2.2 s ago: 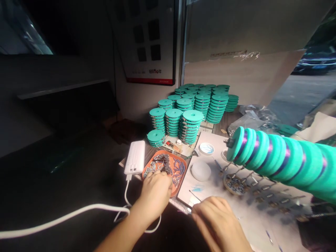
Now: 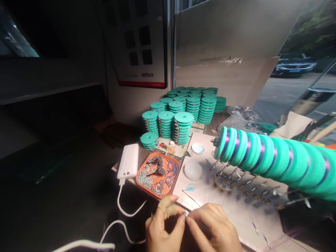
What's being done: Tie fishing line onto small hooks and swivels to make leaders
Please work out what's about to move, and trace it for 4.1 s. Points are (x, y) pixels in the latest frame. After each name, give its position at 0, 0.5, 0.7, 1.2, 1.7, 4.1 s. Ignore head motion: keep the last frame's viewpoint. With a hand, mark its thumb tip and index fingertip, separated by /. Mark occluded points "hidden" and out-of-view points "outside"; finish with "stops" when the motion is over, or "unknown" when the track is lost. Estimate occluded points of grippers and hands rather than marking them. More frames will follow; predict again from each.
left hand: (178, 215)/(175, 198) (182, 218)/(186, 204) (190, 223)/(189, 208) (183, 226)/(191, 206) (177, 227)/(188, 207) (216, 223)/(210, 222)
right hand: (190, 217)/(190, 227) (196, 216)/(190, 221) (205, 216)/(199, 222) (201, 206)/(201, 217) (198, 205)/(200, 217) (218, 223)/(217, 232)

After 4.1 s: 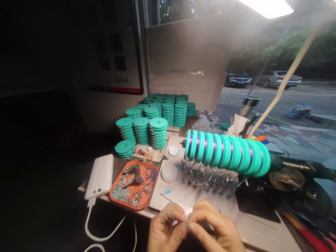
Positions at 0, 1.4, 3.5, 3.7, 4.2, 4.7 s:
small blue sleeve: hidden hidden outside outside outside (182, 249)
left hand: (187, 226)/(183, 227) (188, 236)/(182, 212) outside outside outside outside
right hand: (190, 225)/(189, 235) (191, 234)/(196, 249) outside outside outside/(179, 251) outside

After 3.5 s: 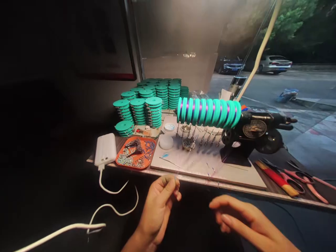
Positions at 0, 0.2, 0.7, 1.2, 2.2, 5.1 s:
small blue sleeve: (176, 181) (176, 187) (172, 182) (174, 181) (175, 181) (194, 190)
left hand: (178, 181)/(180, 189) (178, 186)/(181, 196) (175, 184)/(176, 197) (176, 182)/(179, 195) (177, 183)/(178, 196) (200, 195)/(195, 192)
right hand: (214, 210)/(205, 201) (184, 191)/(179, 188) (173, 182)/(172, 185) (174, 181)/(175, 185) (178, 179)/(175, 184) unknown

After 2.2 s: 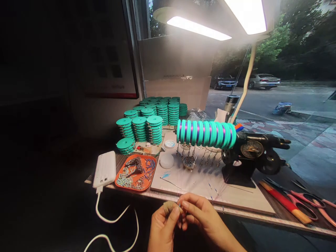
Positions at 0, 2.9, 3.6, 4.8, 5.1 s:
small blue sleeve: (179, 204) (199, 217) (196, 208) (216, 225) hidden
thin purple fishing line: (223, 191) hidden (230, 185) (225, 198) (231, 183)
left hand: (181, 207)/(182, 222) (205, 223)/(200, 219) (201, 209)/(199, 213) (221, 225)/(217, 231) (216, 218)/(214, 230)

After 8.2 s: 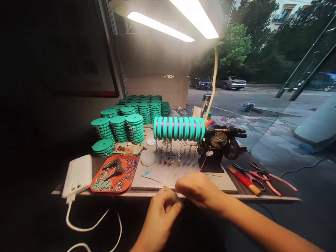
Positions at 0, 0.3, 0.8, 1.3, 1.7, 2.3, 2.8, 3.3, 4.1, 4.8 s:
small blue sleeve: hidden hidden hidden (197, 213) (199, 212) (188, 207) (179, 203) hidden hidden (177, 203)
thin purple fishing line: (203, 166) (204, 166) (203, 166) (202, 186) (205, 185) (204, 166) (199, 167) (196, 170) (192, 177) (191, 178)
left hand: (185, 199)/(183, 210) (182, 199)/(185, 209) (184, 208)/(191, 212) (200, 212)/(196, 217) (204, 213)/(198, 216) (179, 213)/(186, 207) (181, 205)/(178, 208) (172, 203)/(179, 206) (177, 205)/(176, 211) (179, 207)/(171, 210)
right hand: (180, 190)/(182, 197) (182, 191)/(184, 199) (182, 189)/(181, 194) (211, 233)/(202, 229) (206, 234)/(196, 228) (179, 209)/(176, 218) (180, 194)/(174, 196) (167, 211)/(169, 222) (171, 227)/(173, 239) (181, 225)/(175, 219)

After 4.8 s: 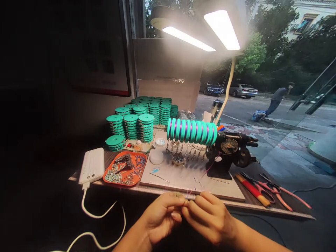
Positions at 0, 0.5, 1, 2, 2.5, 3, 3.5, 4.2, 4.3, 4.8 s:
small blue sleeve: (187, 200) (204, 214) hidden hidden (184, 198) (192, 203) (199, 207) (200, 208) (200, 206) (199, 204)
thin purple fishing line: (202, 178) (210, 188) (211, 167) (209, 166) (203, 175) (204, 178) (212, 173) (209, 182) (209, 180) (210, 176)
left hand: (190, 203)/(181, 205) (206, 213)/(202, 214) (179, 203)/(187, 195) (174, 196)/(183, 192) (186, 196)/(183, 199) (193, 204)/(191, 203) (200, 212)/(202, 209) (202, 208)/(201, 209) stops
right hand: (192, 220)/(185, 214) (204, 220)/(207, 228) (171, 178)/(174, 183) (164, 172)/(167, 177) (198, 207)/(193, 209) (196, 203)/(196, 208) (200, 187)/(199, 192) (206, 200)/(207, 210) (205, 199)/(205, 207) (205, 195)/(203, 198)

